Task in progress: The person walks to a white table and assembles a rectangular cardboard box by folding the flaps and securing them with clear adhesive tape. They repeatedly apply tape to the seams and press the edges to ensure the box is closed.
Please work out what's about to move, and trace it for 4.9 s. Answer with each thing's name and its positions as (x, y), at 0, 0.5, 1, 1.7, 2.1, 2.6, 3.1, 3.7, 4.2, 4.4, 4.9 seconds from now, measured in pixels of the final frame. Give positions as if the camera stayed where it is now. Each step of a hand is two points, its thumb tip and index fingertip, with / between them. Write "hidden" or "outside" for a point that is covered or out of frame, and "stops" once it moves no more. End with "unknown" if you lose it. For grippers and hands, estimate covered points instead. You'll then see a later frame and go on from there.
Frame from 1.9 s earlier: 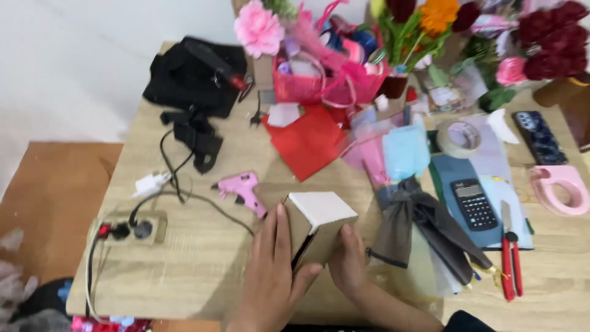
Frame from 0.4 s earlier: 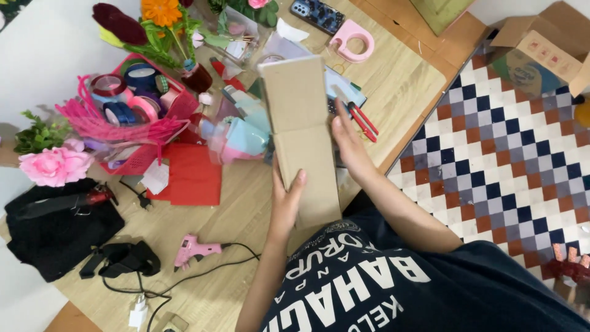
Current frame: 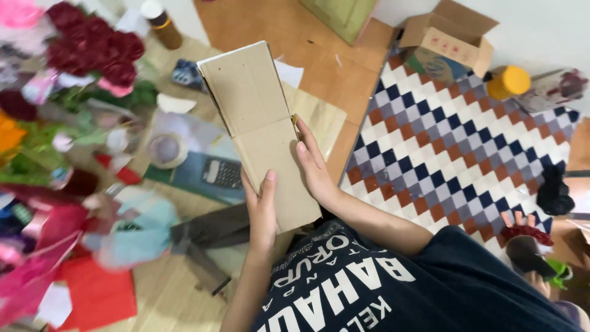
long cardboard box with white end: (262, 136) (440, 52) outside outside outside outside outside outside outside outside outside
left hand: (275, 164)/(244, 154) (463, 41)/(409, 58) outside/(476, 4) outside outside outside outside outside outside outside outside
right hand: (300, 142)/(297, 117) (478, 66)/(460, 55) (528, 32)/(506, 29) outside outside outside outside outside outside outside outside

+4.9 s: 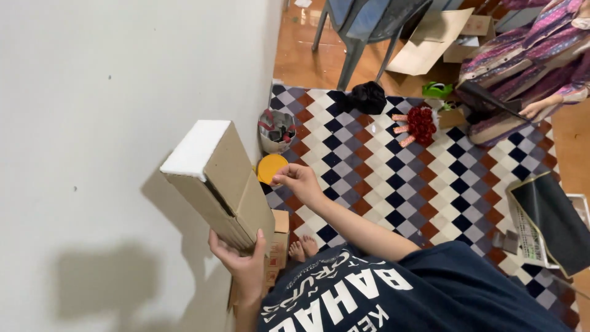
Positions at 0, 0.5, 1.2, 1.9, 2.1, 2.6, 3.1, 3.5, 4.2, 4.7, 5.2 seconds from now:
long cardboard box with white end: (221, 184) (240, 215) (280, 58) outside outside outside outside outside outside outside outside
left hand: (260, 233)/(215, 225) (255, 257)/(214, 237) (282, 68)/(261, 70) outside outside outside outside outside outside outside outside
right hand: (273, 177)/(274, 178) (261, 192)/(261, 197) (300, 53)/(299, 56) outside outside outside outside outside outside outside outside

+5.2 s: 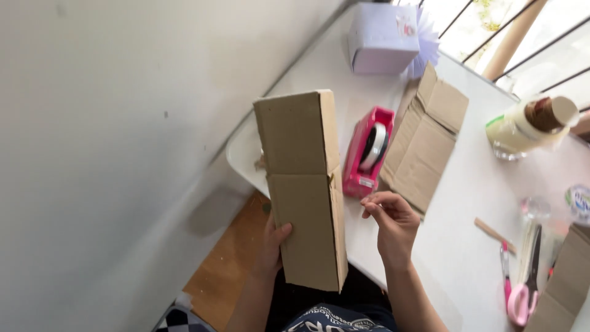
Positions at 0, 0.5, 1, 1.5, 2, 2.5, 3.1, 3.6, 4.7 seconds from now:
long cardboard box with white end: (302, 189) (387, 51) (409, 15) (354, 74) (301, 154) (292, 249) (294, 243) (262, 227) (284, 233)
small yellow-brown scrap: hidden hidden hidden hidden hidden (330, 261) (321, 256) (294, 255) (405, 219)
left hand: (290, 225)/(287, 198) (391, 76)/(352, 61) (420, 40)/(356, 31) (343, 96)/(323, 80) (279, 191)/(295, 164) (280, 302)/(254, 238) (297, 283)/(255, 228) (286, 258)/(237, 220) (293, 267)/(254, 217)
right hand: (367, 201)/(372, 204) (459, 94)/(451, 94) (482, 43)/(490, 35) (428, 135)/(431, 133) (387, 219)/(377, 241) (327, 276)/(332, 265) (320, 261)/(320, 270) (292, 258)/(291, 267) (436, 235)/(443, 241)

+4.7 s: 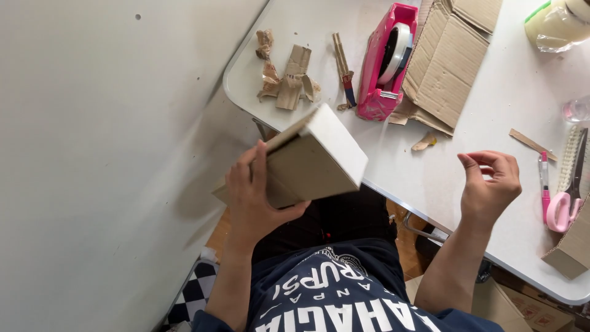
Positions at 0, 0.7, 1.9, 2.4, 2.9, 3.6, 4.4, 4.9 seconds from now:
long cardboard box with white end: (295, 161) (319, 156) (330, 146) (326, 145) (327, 145) (325, 145) (322, 152) (301, 178)
strip of clear tape: hidden hidden hidden (403, 69) (406, 98) (410, 147) (432, 152) (433, 143)
left hand: (309, 199)/(260, 145) (344, 193)/(368, 128) (373, 105)/(369, 102) (374, 105)/(370, 100) (378, 102)/(372, 98) (370, 103)/(372, 96) (345, 187)/(356, 117) (316, 189)/(319, 193)
right hand: (462, 151)/(470, 156) (478, 139)/(496, 157) (388, 88)/(388, 91) (406, 71)/(403, 84) (412, 120)/(409, 130) (432, 224)/(433, 239) (467, 214)/(458, 224) (477, 212)/(467, 222)

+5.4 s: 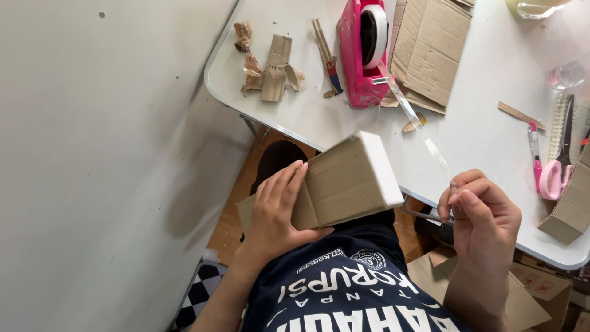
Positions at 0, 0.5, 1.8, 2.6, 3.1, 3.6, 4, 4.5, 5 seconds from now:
long cardboard box with white end: (323, 186) (301, 188) (319, 162) (322, 158) (322, 156) (323, 156) (318, 157) stops
strip of clear tape: (419, 127) (404, 121) (403, 134) (400, 134) (400, 135) (398, 133) (390, 138) (386, 127) (386, 126)
left hand: (333, 230)/(304, 167) (321, 219)/(299, 161) (374, 157)/(377, 138) (364, 151)/(403, 118) (367, 149)/(400, 112) (363, 146)/(408, 123) (367, 165)/(401, 128) stops
right hand: (462, 192)/(454, 204) (446, 197)/(439, 210) (443, 201)/(440, 213) (434, 206)/(429, 217) (434, 208)/(428, 219) (432, 207)/(428, 219) (406, 196)/(401, 207) (391, 173)/(389, 186) (387, 165)/(385, 174)

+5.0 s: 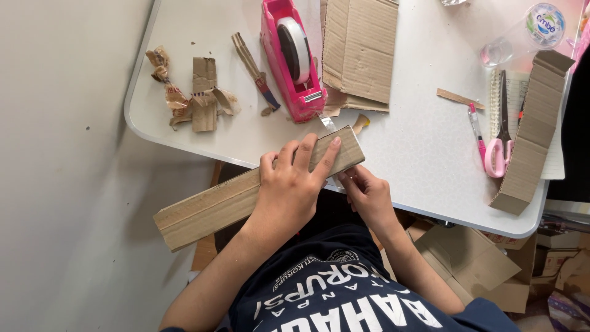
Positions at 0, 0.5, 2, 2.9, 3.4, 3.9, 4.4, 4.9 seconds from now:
long cardboard box with white end: (260, 188) (259, 188) (253, 176) (258, 179) (258, 183) (259, 181) (250, 199) (224, 209)
pink tape dispenser: (293, 61) (293, 61) (293, 61) (293, 61) (293, 61) (293, 61) (293, 61) (291, 76)
strip of clear tape: (332, 134) (332, 133) (335, 128) (328, 123) (328, 122) (330, 121) (327, 138) (311, 140)
left hand: (316, 183)/(336, 144) (316, 184)/(336, 145) (313, 169)/(327, 124) (313, 177)/(332, 137) (314, 185)/(325, 130) (315, 182)/(318, 131) (302, 182)/(319, 157) (276, 184)/(295, 162)
right hand: (339, 174)/(339, 182) (341, 172)/(343, 179) (343, 166)/(359, 170) (347, 166)/(358, 158) (356, 148)/(360, 112) (339, 135)/(337, 124) (353, 126)/(351, 102) (314, 119)/(318, 109)

